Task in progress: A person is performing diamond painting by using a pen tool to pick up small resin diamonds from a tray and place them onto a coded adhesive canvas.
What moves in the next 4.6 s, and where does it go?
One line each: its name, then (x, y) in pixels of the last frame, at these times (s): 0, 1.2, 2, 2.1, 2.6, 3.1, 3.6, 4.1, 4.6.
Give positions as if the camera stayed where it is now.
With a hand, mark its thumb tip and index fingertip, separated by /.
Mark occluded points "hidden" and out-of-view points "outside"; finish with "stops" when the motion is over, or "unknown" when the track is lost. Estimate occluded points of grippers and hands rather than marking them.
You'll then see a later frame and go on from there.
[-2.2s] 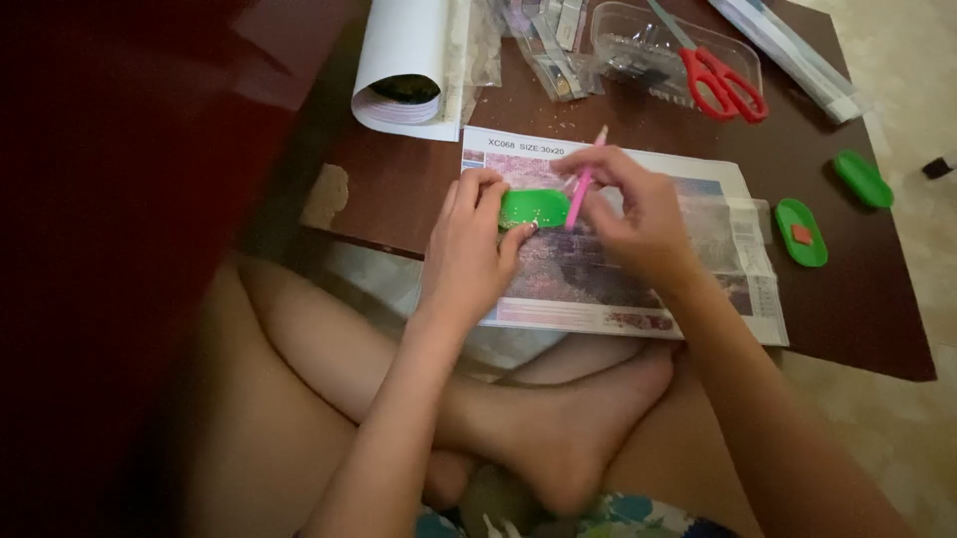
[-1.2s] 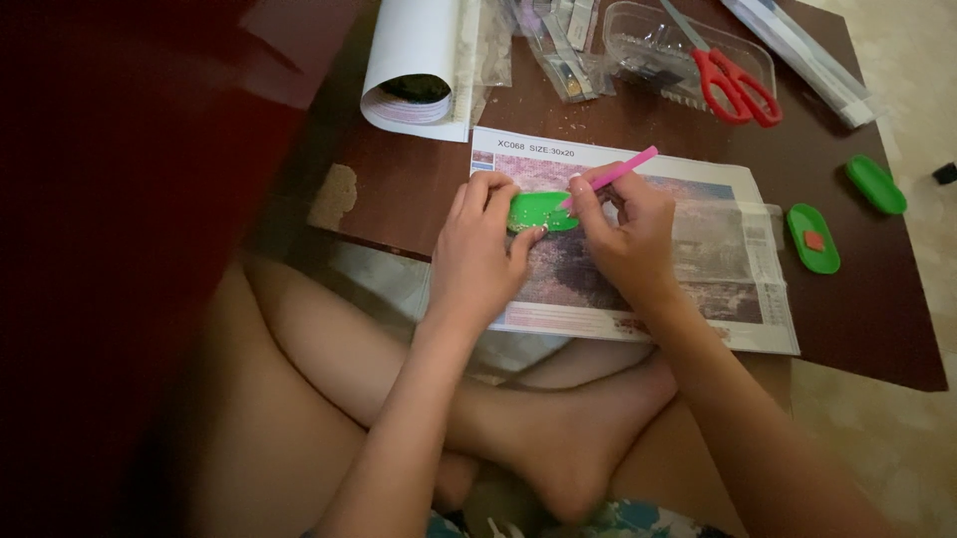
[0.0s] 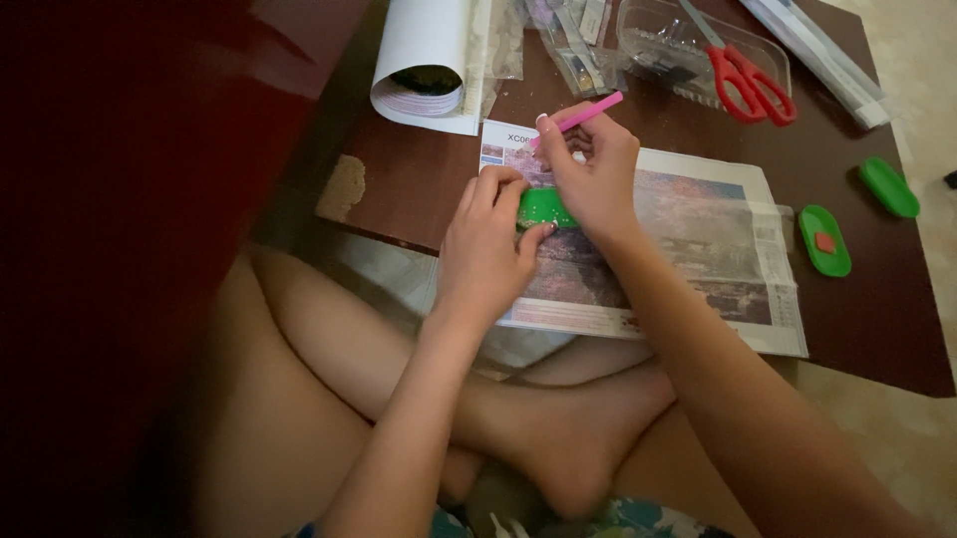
pink diamond painting pen: (574, 121) (577, 121) (595, 175) (596, 174) (602, 127) (587, 124) stops
right hand: (542, 119)/(542, 123) (548, 116)/(545, 120) (560, 172)/(559, 182) (563, 173)/(561, 183) (568, 124)/(566, 131) (556, 120)/(556, 126) stops

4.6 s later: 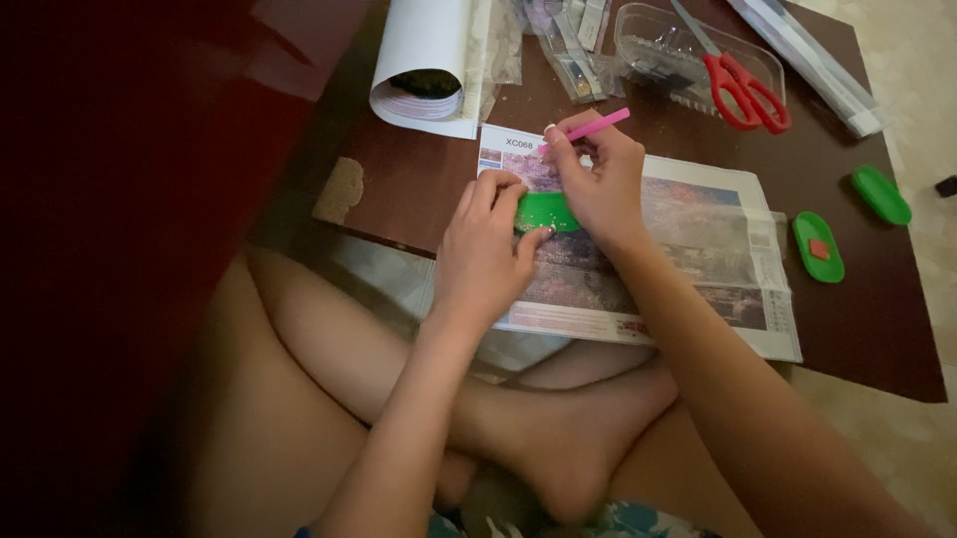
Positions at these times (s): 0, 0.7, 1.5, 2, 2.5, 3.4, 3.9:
pink diamond painting pen: (582, 131) (579, 134) (578, 133) (622, 166) (596, 192) (599, 130) (589, 128)
right hand: (551, 128)/(550, 135) (548, 131)/(547, 140) (546, 133)/(546, 140) (583, 158)/(581, 168) (564, 184)/(560, 196) (570, 123)/(567, 135) (557, 126)/(555, 135)

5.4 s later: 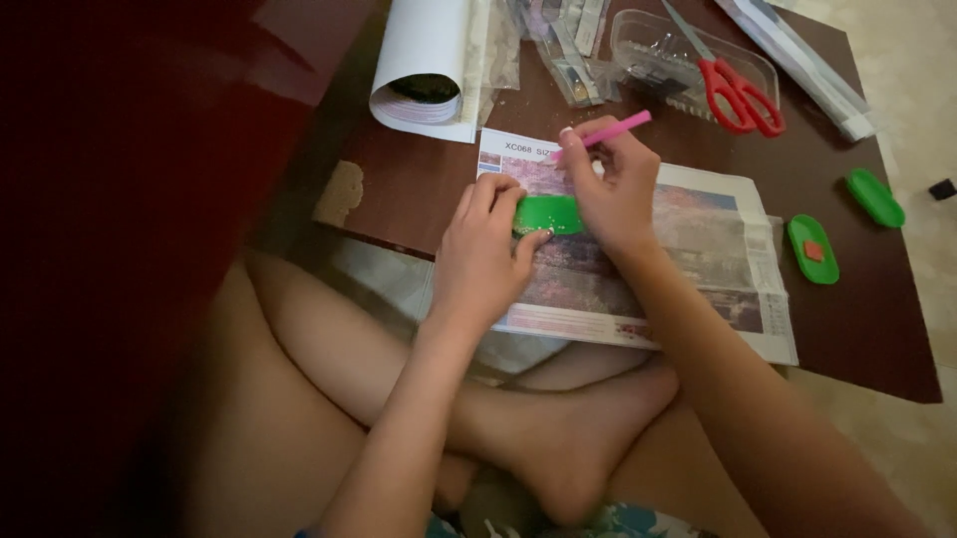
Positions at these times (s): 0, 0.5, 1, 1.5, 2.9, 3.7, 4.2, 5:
pink diamond painting pen: (600, 136) (582, 195) (578, 199) (605, 155) (589, 134) (618, 135) (575, 187) (608, 142)
right hand: (567, 135)/(565, 142) (549, 191)/(549, 199) (547, 192)/(544, 207) (572, 150)/(567, 159) (559, 130)/(558, 140) (592, 127)/(585, 140) (541, 184)/(539, 193) (574, 138)/(571, 148)

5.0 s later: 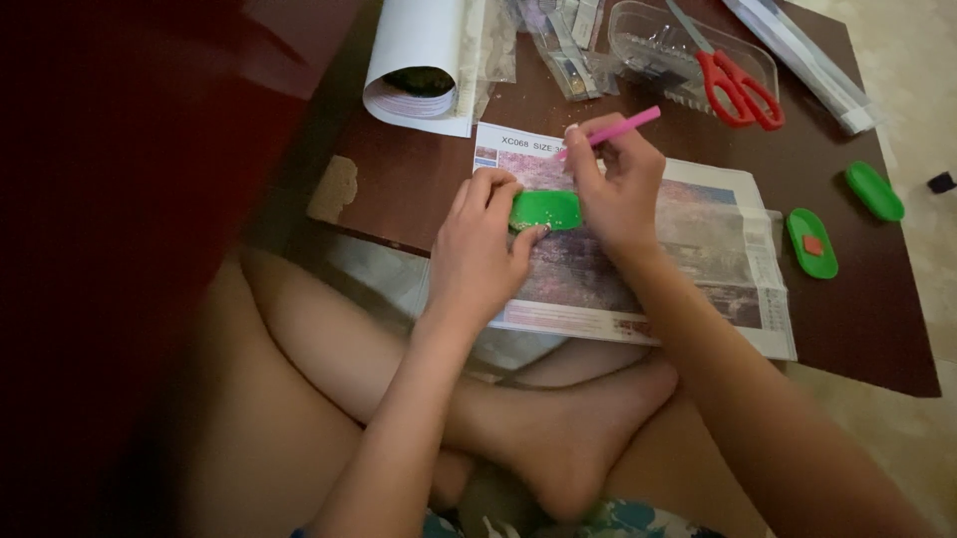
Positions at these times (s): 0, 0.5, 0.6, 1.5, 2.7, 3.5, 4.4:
pink diamond painting pen: (607, 134) (591, 126) (590, 125) (588, 127) (582, 130) (604, 133) (585, 199)
right hand: (572, 130)/(569, 141) (560, 124)/(558, 132) (559, 123)/(557, 131) (558, 127)/(555, 134) (553, 130)/(551, 139) (571, 131)/(568, 138) (549, 198)/(547, 205)

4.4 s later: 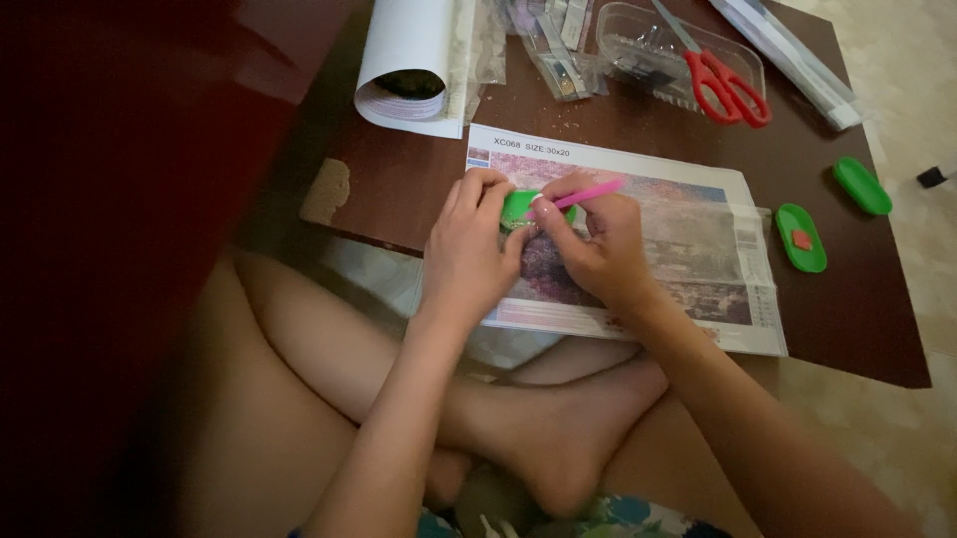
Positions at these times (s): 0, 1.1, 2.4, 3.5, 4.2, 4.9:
pink diamond painting pen: (574, 199) (577, 195) (604, 136) (585, 129) stops
right hand: (539, 198)/(537, 205) (545, 192)/(542, 198) (569, 132)/(566, 142) (556, 125)/(552, 137) stops

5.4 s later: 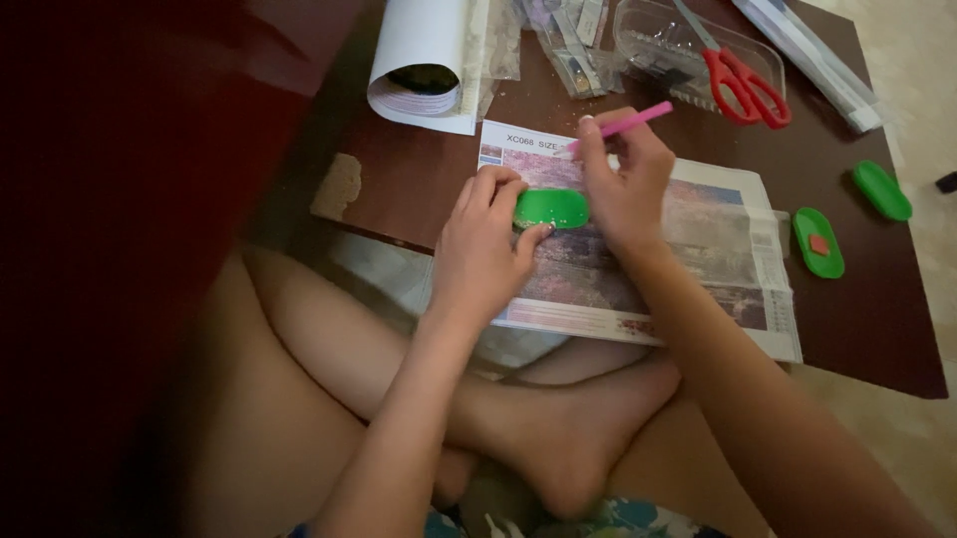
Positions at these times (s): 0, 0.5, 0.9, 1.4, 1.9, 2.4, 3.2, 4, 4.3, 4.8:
pink diamond painting pen: (616, 129) (620, 191) (617, 191) (629, 135) (631, 143) (618, 177) (616, 130) (603, 128) (603, 129) (615, 130)
right hand: (584, 124)/(579, 132) (587, 191)/(585, 198) (584, 190)/(578, 199) (592, 132)/(590, 141) (592, 137)/(591, 146) (584, 178)/(584, 185) (587, 126)/(583, 138) (571, 124)/(569, 132) (575, 121)/(572, 131) (585, 125)/(582, 134)

